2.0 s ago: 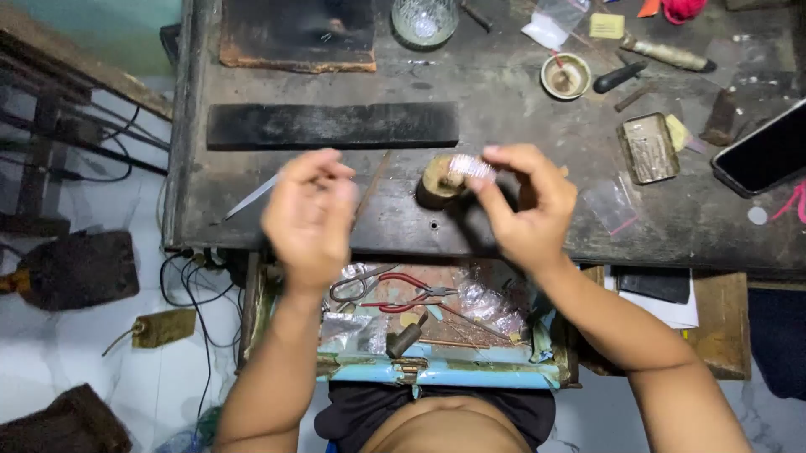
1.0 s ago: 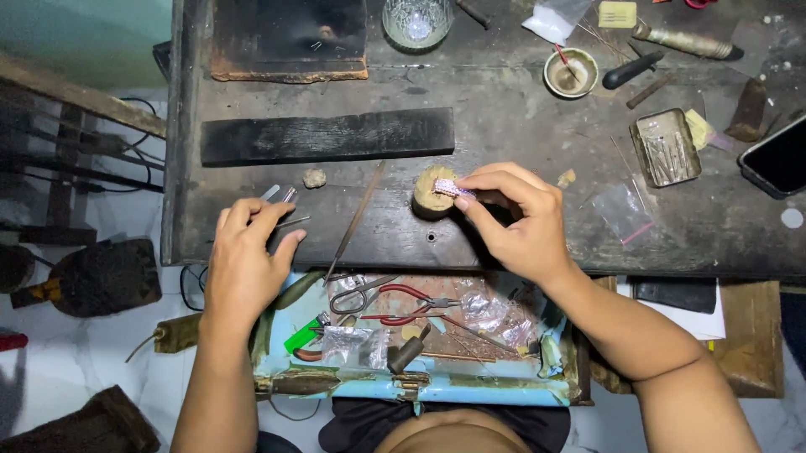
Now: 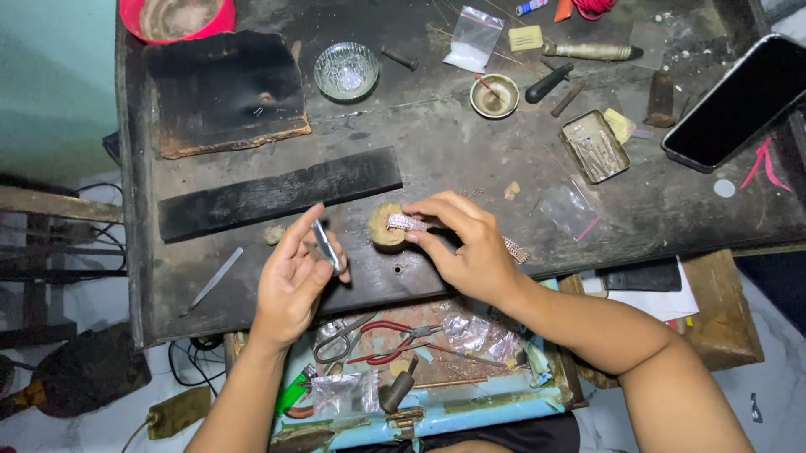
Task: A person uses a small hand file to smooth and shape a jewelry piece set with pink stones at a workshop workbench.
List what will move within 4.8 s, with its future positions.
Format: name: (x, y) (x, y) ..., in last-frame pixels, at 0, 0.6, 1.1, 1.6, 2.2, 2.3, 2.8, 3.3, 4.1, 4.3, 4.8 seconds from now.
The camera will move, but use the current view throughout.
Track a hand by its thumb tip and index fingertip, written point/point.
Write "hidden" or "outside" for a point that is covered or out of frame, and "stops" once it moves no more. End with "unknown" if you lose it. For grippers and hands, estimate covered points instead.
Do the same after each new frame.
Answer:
metal nail clipper with green lever: (326, 245) (301, 254) (330, 256) (331, 261) (334, 260) (334, 260) (337, 252) (346, 230) (364, 243) (362, 245) (342, 238)
left hand: (331, 262)/(319, 208) (323, 266)/(281, 229) (340, 270)/(322, 230) (332, 261)/(321, 229) (336, 263)/(321, 229) (334, 263)/(320, 229) (341, 262)/(322, 228) (357, 244)/(336, 214) (369, 254)/(355, 239) (368, 256)/(353, 237) (357, 247)/(329, 212)

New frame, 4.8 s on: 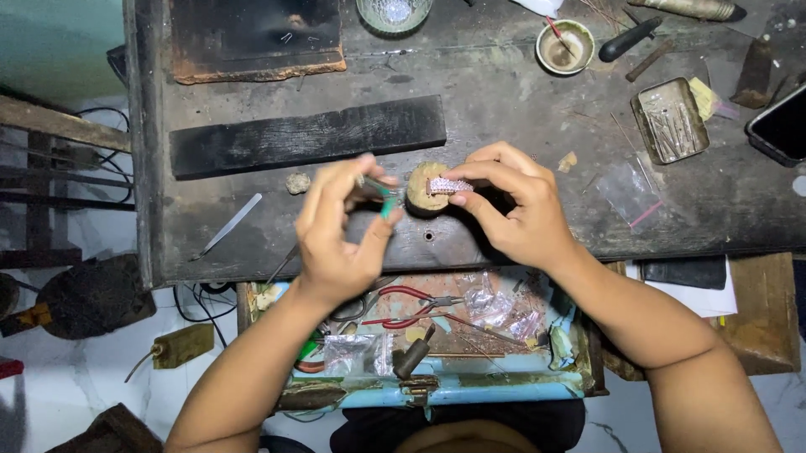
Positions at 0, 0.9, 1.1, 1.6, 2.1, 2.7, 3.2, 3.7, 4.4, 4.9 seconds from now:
metal nail clipper with green lever: (383, 194) (337, 198) (338, 195) (337, 192) (339, 190) (360, 176) (377, 180) (385, 186) (403, 205) (403, 212)
left hand: (399, 206)/(371, 163) (349, 219)/(336, 177) (350, 216)/(338, 175) (347, 212)/(337, 175) (360, 198)/(337, 154) (378, 197)/(355, 149) (376, 192)/(351, 144) (393, 204)/(362, 154) (413, 226)/(388, 186) (416, 225)/(401, 202)
right hand: (453, 188)/(449, 176) (432, 210)/(438, 179) (429, 206)/(439, 178) (427, 196)/(436, 170) (428, 194)/(436, 165) (427, 196)/(436, 169) (442, 197)/(443, 174) (440, 193)/(442, 173) stops

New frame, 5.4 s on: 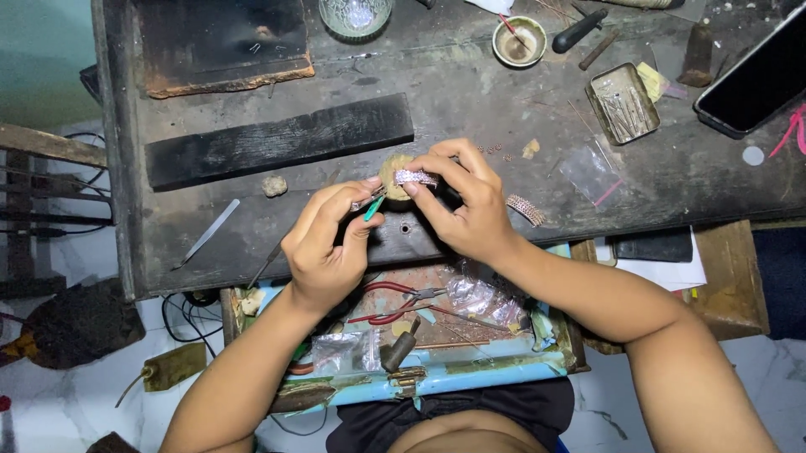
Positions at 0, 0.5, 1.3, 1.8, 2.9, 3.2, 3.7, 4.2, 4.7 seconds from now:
metal nail clipper with green lever: (370, 201) (370, 200) (370, 198) (370, 198) (361, 198) (360, 192) (358, 189) (371, 195) (378, 190)
left hand: (381, 211)/(367, 196) (380, 209)/(366, 191) (382, 209)/(366, 187) (384, 209)/(365, 188) (370, 201)/(358, 188) (367, 197)/(355, 184) (363, 196)/(351, 174) (384, 204)/(366, 185) (391, 201)/(373, 182)

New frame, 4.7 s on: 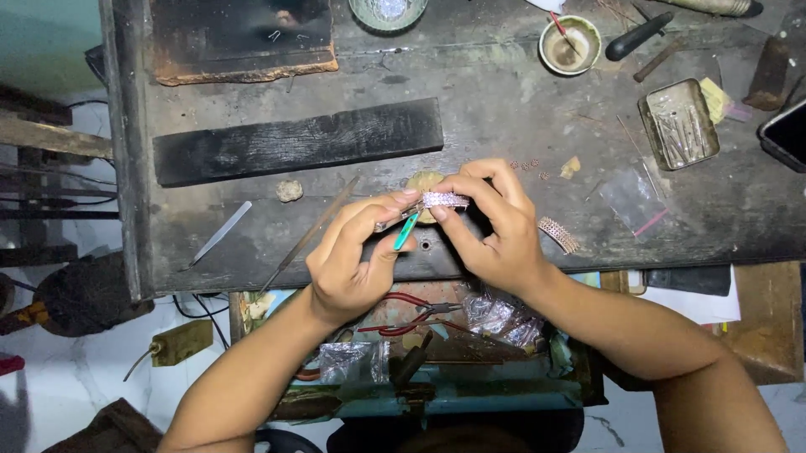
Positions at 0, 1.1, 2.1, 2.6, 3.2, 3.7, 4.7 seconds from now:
left hand: (418, 236)/(399, 211) (418, 235)/(402, 212) (417, 238)/(405, 216) (415, 236)/(403, 214) (410, 220)/(405, 214) (412, 217)/(410, 221) (407, 237)/(386, 204)

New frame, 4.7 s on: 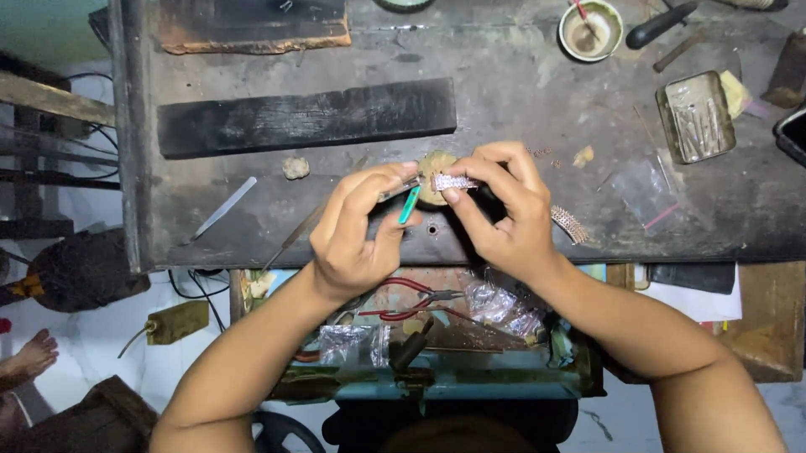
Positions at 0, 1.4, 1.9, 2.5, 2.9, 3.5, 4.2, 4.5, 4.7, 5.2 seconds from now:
curved jewelry piece with pink stones: (455, 182) (457, 181) (456, 182) (455, 181) (455, 182) (456, 182) (502, 238) (512, 249) (510, 242) (451, 176)
metal nail clipper with green lever: (405, 196) (424, 201) (423, 200) (418, 192) (416, 185) (422, 197) (399, 189) (403, 192) (404, 192) (390, 192)
left hand: (421, 213)/(400, 180) (433, 216)/(419, 188) (432, 212)/(418, 187) (419, 193)/(417, 187) (416, 182)/(417, 178) (424, 198)/(430, 198) (410, 208)/(387, 172) (412, 214)/(388, 177) (416, 211)/(390, 176) (399, 209)/(373, 176)
right hand: (448, 185)/(450, 170) (450, 185)/(451, 171) (449, 184)/(450, 169) (450, 185)/(449, 171) (451, 186)/(450, 171) (452, 186)/(451, 171) (512, 238)/(505, 226) (527, 253)/(512, 241) (519, 245)/(512, 233) (456, 174)/(453, 161)

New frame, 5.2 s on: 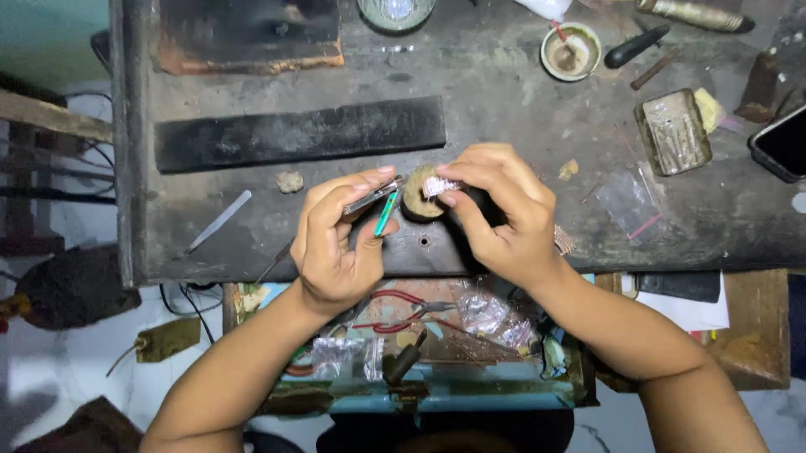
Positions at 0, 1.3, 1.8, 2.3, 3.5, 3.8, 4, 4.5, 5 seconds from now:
metal nail clipper with green lever: (380, 203) (404, 218) stops
left hand: (389, 218)/(363, 186) (412, 232)/(399, 208) (415, 228)/(406, 208) (411, 228)/(406, 214) (403, 217)/(406, 216) (411, 228)/(406, 213) (414, 228)/(408, 211) (413, 227)/(408, 210) (408, 224)/(405, 215)
right hand: (444, 185)/(441, 172) (428, 198)/(427, 186) stops

